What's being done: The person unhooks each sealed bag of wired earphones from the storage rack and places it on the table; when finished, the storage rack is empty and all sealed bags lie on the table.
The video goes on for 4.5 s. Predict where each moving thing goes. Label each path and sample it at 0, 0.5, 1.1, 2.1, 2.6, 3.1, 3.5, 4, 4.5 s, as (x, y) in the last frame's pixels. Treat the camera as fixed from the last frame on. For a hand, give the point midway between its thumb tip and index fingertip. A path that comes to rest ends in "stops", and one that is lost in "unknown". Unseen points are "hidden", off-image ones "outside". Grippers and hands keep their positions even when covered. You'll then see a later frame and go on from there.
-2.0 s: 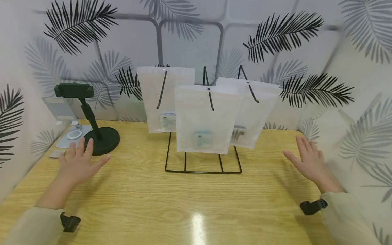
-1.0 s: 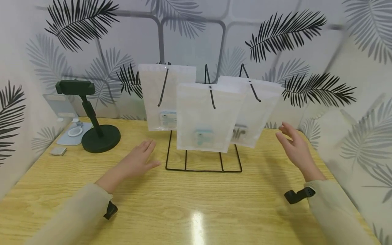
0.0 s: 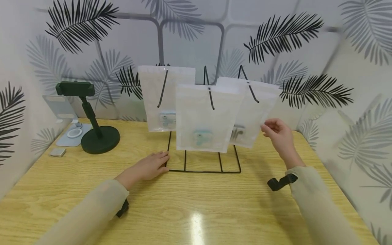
sealed bag of dark earphones: (248, 116) (248, 116) (249, 118) (253, 123) (257, 129) (261, 133) (263, 135) (267, 137) (276, 145)
right hand: (258, 124) (254, 124) (255, 126) (266, 132) (272, 139) (277, 143) (279, 145) (283, 147) (297, 152)

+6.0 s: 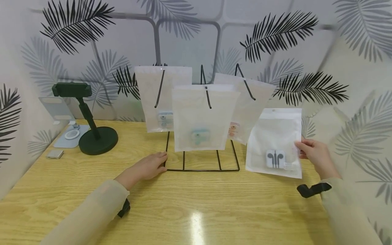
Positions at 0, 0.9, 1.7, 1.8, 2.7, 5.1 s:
sealed bag of dark earphones: (275, 143) (262, 147) (259, 150) stops
right hand: (288, 140) (272, 143) (270, 146) (270, 146) (271, 133) (248, 123)

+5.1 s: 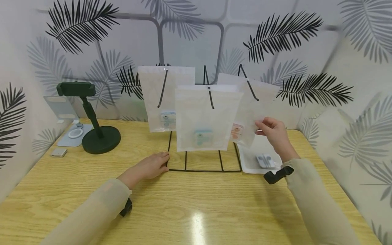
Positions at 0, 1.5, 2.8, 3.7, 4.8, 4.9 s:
sealed bag of pink earphones: (247, 114) (252, 121) (262, 131) (305, 136) stops
right hand: (251, 123) (261, 128) (276, 140) (318, 145) (320, 135) (320, 135)

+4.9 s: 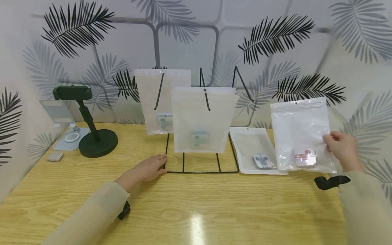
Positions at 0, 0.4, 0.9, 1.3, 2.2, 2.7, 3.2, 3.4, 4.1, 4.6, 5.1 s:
sealed bag of pink earphones: (303, 136) (299, 142) (295, 149) (291, 150) stops
right hand: (315, 134) (310, 142) (297, 149) (290, 154) (289, 155) (288, 154) (285, 140) (279, 133) (241, 122) (228, 124) (224, 126)

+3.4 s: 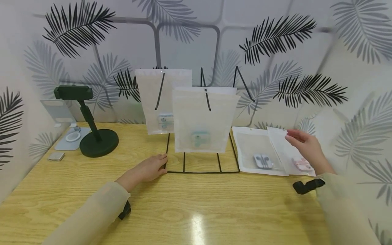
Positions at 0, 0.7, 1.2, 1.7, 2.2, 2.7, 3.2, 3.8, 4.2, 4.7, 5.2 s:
sealed bag of teal earphones: (203, 122) (203, 122) (203, 122) (204, 122) (204, 122) (208, 124) (211, 129) (213, 136) (214, 140) (216, 147) (233, 156)
right hand: (280, 133) (242, 122) (229, 124) (225, 126) (225, 127) (229, 125) (232, 128) (235, 134) (237, 137) (240, 141) (256, 149)

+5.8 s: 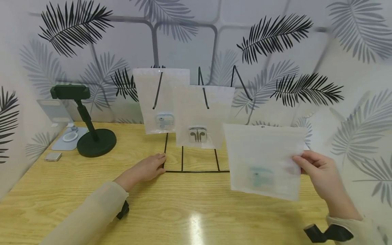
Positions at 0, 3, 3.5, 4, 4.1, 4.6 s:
sealed bag of teal earphones: (265, 161) hidden hidden (316, 213) stops

